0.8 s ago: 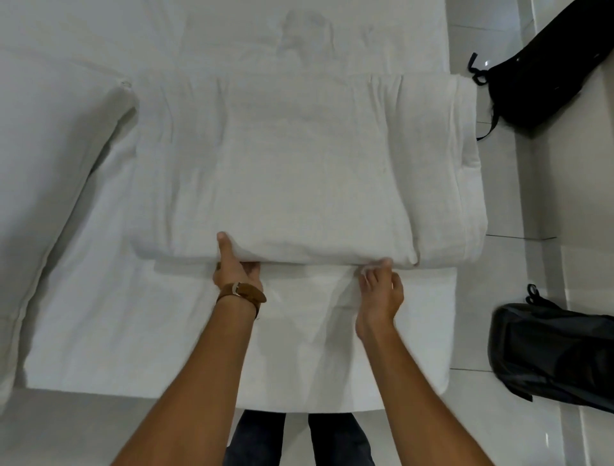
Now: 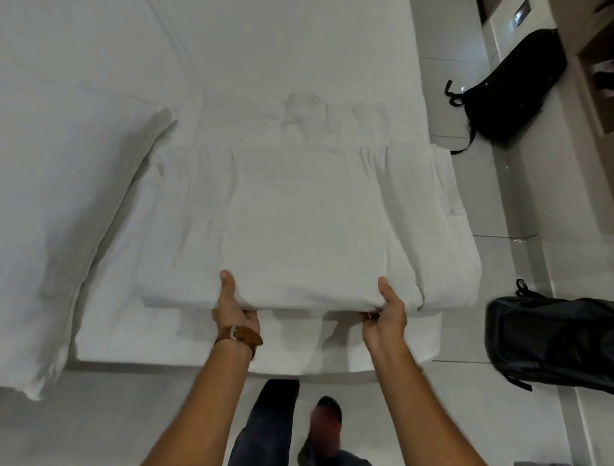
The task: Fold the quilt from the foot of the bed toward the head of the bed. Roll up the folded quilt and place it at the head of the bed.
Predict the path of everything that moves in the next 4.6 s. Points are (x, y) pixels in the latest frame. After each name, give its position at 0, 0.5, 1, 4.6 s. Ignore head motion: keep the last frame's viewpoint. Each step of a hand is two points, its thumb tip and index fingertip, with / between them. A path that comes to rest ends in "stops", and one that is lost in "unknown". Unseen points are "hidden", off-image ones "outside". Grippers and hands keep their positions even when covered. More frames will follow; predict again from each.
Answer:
white folded quilt: (309, 226) (309, 301) (305, 140) outside
left hand: (231, 268)/(235, 276) (209, 328)/(210, 315) (210, 124)/(209, 126) outside
right hand: (373, 280)/(380, 283) (414, 341)/(419, 333) (411, 119)/(395, 128) outside/(41, 273)

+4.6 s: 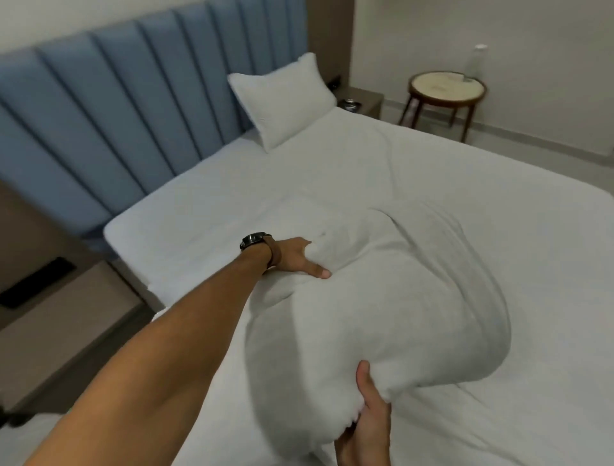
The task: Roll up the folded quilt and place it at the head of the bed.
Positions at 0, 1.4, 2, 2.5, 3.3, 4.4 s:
white folded quilt: (355, 322) (115, 137) (169, 178) (172, 177) (175, 185) hidden
white pillow: (249, 203) (249, 203) (249, 203) (249, 203) (252, 235) (155, 160)
left hand: (329, 278)/(324, 266) (132, 118)/(138, 115) (172, 164)/(168, 160) (182, 177)/(182, 169) (247, 223)/(254, 215) (150, 122)/(146, 112)
right hand: (356, 358)/(352, 350) (169, 166)/(161, 166) (183, 198)/(188, 212) (187, 201)/(205, 200) (267, 228)/(283, 224) (195, 162)/(214, 164)

